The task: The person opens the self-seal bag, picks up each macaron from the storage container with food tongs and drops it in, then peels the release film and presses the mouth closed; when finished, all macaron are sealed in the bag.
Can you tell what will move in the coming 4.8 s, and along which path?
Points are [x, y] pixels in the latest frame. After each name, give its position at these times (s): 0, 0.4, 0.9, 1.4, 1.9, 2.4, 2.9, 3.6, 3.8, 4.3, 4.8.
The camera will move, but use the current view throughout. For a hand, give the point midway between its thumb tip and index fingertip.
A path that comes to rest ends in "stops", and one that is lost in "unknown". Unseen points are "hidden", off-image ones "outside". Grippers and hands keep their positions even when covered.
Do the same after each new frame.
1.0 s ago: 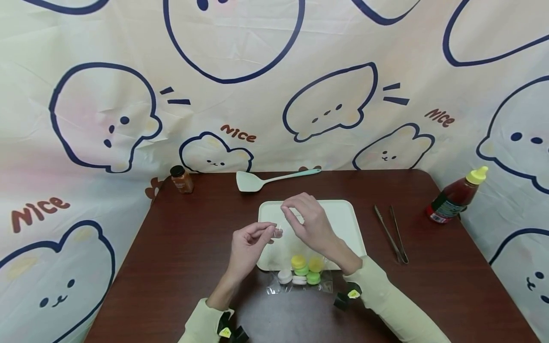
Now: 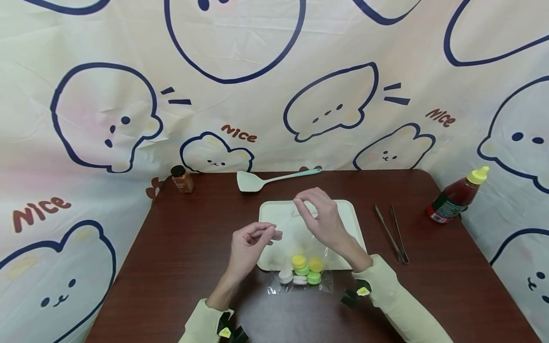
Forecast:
thin release film strip: [293, 208] [300, 206] [308, 204] [320, 200] [335, 198] [348, 197] [369, 198] [413, 200] [416, 197] [418, 188] [379, 197]
right hand: [289, 202] [297, 199] [308, 193] [324, 187] [344, 182] [364, 179] [393, 178] [433, 178] [436, 179] [418, 183] [377, 197]

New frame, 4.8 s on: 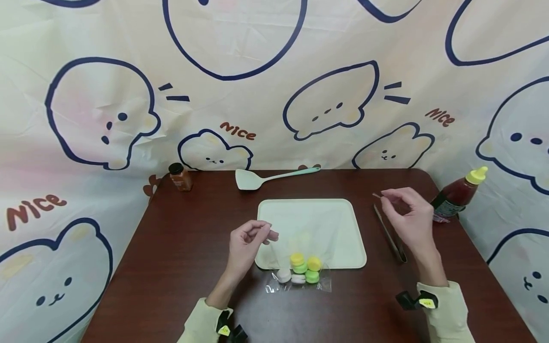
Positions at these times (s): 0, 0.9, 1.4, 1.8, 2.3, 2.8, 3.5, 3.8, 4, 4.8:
right hand: [377, 197] [325, 221] [316, 226] [318, 225] [322, 226] [322, 224] [324, 227] [327, 230] stops

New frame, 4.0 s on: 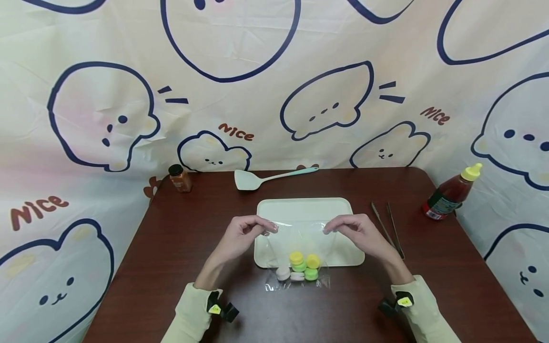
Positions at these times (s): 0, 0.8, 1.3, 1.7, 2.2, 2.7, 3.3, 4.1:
thin release film strip: hidden hidden hidden [372, 223] [353, 215] [323, 194] [334, 204] [346, 207]
right hand: [324, 229] [320, 229] [323, 216] [312, 213] [282, 227] [270, 230] [281, 232] [295, 231]

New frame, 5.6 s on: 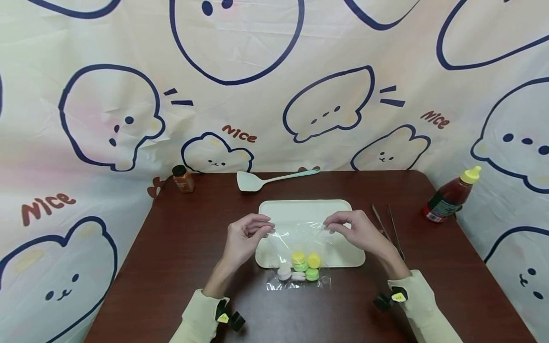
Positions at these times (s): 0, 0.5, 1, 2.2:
clear self-seal bag of macarons: [298, 255] [282, 260] [242, 263] [222, 239]
left hand: [265, 225] [248, 232] [209, 232] [199, 202]
right hand: [320, 227] [303, 240] [267, 246] [244, 214]

